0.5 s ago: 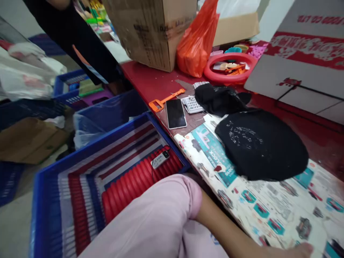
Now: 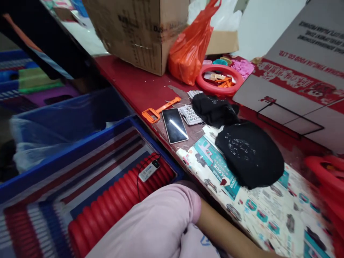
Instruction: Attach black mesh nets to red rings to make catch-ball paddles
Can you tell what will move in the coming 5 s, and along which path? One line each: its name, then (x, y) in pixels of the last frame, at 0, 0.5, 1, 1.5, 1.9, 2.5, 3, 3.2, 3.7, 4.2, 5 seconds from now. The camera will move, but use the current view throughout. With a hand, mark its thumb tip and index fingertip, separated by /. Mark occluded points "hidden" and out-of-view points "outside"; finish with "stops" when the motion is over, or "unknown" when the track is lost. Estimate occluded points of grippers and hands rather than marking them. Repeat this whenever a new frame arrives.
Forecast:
red plastic ring: hidden (326, 161) (290, 165) (300, 183) (298, 168) (260, 142) (252, 142) (255, 150) (250, 153) (251, 153) (246, 144)
thin wire strand: hidden hidden (299, 163) (268, 145) (271, 160) (316, 164) outside outside (309, 144) (313, 143) (300, 151)

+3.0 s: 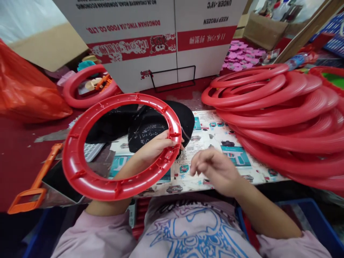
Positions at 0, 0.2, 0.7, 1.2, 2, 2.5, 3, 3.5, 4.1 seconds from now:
red plastic ring: (122, 147) (133, 149) (137, 152) (138, 151) (124, 151) (130, 153) (134, 152) (141, 157) (131, 147)
thin wire strand: (179, 106) (185, 96) (168, 105) (173, 101) (174, 111) (169, 113) (174, 110) stops
left hand: (180, 144)/(181, 137) (184, 151)/(186, 145) (179, 145)/(187, 144) (184, 167)/(190, 145) (194, 166)/(191, 145) (193, 163)/(195, 153) (197, 167)/(198, 151) unknown
right hand: (197, 164)/(197, 169) (211, 116)/(211, 118) (191, 163)/(182, 147) (185, 154)/(183, 157) (185, 153)/(181, 157) (188, 156)/(185, 159) (189, 155)/(189, 158) (190, 153)/(187, 155) (191, 152)/(192, 155)

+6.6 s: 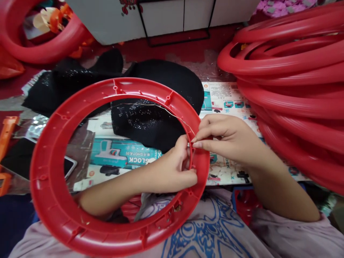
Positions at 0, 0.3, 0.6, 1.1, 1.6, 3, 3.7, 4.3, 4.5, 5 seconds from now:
red plastic ring: (120, 166) (121, 167) (127, 169) (130, 177) (131, 176) (125, 175) (129, 171) (129, 174) (121, 175) (121, 170)
thin wire strand: (164, 108) (168, 108) (180, 108) hidden hidden hidden (164, 76) (173, 45) (174, 60) (175, 69)
left hand: (200, 174)/(197, 153) (199, 176)/(197, 155) (210, 173)/(205, 149) (207, 156)/(198, 143) (205, 154)/(198, 142) (202, 156)/(198, 135) (201, 181)/(203, 157) (209, 176)/(204, 145) (200, 164)/(196, 136) (207, 179)/(204, 149)
right hand: (194, 145)/(193, 147) (195, 143)/(197, 147) (200, 141)/(201, 145) (199, 143)/(198, 148) (197, 143)/(199, 147) (193, 142)/(195, 145) (194, 149)/(198, 147) (198, 145)/(200, 149) (196, 144)/(196, 147) (197, 141)/(195, 145)

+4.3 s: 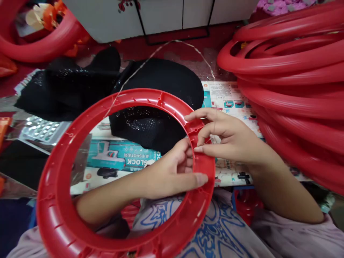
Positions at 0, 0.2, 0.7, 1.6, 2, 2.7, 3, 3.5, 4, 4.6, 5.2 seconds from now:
red plastic ring: (126, 178) (119, 178) (118, 173) (120, 174) (123, 176) (122, 177) (116, 172) (118, 174) (112, 176) (115, 175) (111, 175)
thin wire strand: (172, 42) (173, 58) (174, 67) (179, 64) (181, 68) (258, 121) (261, 117) (261, 126) (264, 130) (249, 113) (247, 105)
left hand: (210, 179)/(205, 146) (201, 166)/(196, 136) (208, 182)/(204, 151) (202, 187)/(206, 154) (202, 194)/(208, 155) (212, 175)/(208, 149) (197, 161)/(198, 144) (202, 170)/(205, 148) (202, 155)/(196, 136) (210, 179)/(205, 150) (200, 177)/(198, 158)
right hand: (198, 146)/(200, 151) (197, 146)/(196, 149) (197, 142)/(195, 147) (194, 145)/(196, 150) (198, 152)/(199, 154) (199, 150)/(200, 155) (195, 147)/(195, 147) (194, 141)/(194, 145) (193, 143)/(192, 146) (194, 143)/(194, 147) (192, 146)/(190, 147)

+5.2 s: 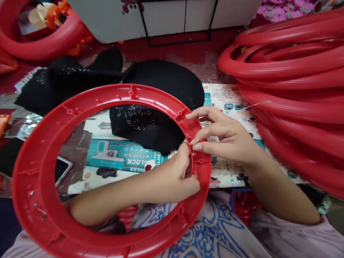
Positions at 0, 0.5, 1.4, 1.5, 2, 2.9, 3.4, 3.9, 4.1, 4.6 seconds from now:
red plastic ring: (112, 174) (114, 170) (112, 174) (112, 173) (115, 182) (113, 181) (113, 182) (109, 184) stops
thin wire strand: (247, 108) (248, 113) (246, 130) (248, 148) (248, 181) (250, 165) (255, 192) (257, 161) (265, 145) (266, 141)
left hand: (200, 178)/(198, 159) (201, 185)/(203, 162) (199, 180)/(204, 156) (199, 180)/(204, 154) (201, 178)/(205, 154) (199, 178)/(202, 156) (203, 180)/(206, 154) (202, 181)/(205, 156) (202, 181)/(206, 157) (201, 182)/(206, 153)
right hand: (193, 147)/(191, 148) (198, 145)/(197, 148) (200, 149)/(199, 156) (199, 152)/(198, 157) (201, 155)/(198, 158) (195, 153)/(192, 153) (199, 156)/(197, 160) (200, 154)/(201, 154) (199, 153)/(198, 157) (196, 153)/(196, 154)

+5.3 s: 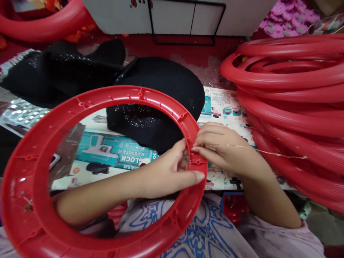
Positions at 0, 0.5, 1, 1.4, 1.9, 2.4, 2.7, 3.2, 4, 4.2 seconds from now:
red plastic ring: (104, 176) (98, 168) (104, 169) (101, 169) (105, 166) (112, 168) (109, 168) (106, 167) (111, 166) (111, 165)
thin wire strand: (258, 150) (245, 120) (251, 121) (254, 134) (235, 123) (252, 154) (252, 153) (242, 136) (251, 148) (254, 154)
left hand: (204, 170)/(201, 148) (192, 160)/(192, 141) (203, 182)/(202, 149) (199, 168)/(196, 145) (196, 192)/(199, 166) (201, 199)/(208, 166) (210, 169)/(207, 147) (201, 181)/(209, 151) (201, 186)/(210, 161) (201, 188)/(211, 158)
right hand: (194, 147)/(194, 152) (190, 148)/(191, 149) (193, 148)/(194, 150) (197, 150)/(194, 152) (201, 150)/(196, 154) (203, 156)/(203, 160) (199, 155)/(201, 160) (200, 151)/(197, 156) (198, 156)/(200, 164) (197, 155)/(199, 161)

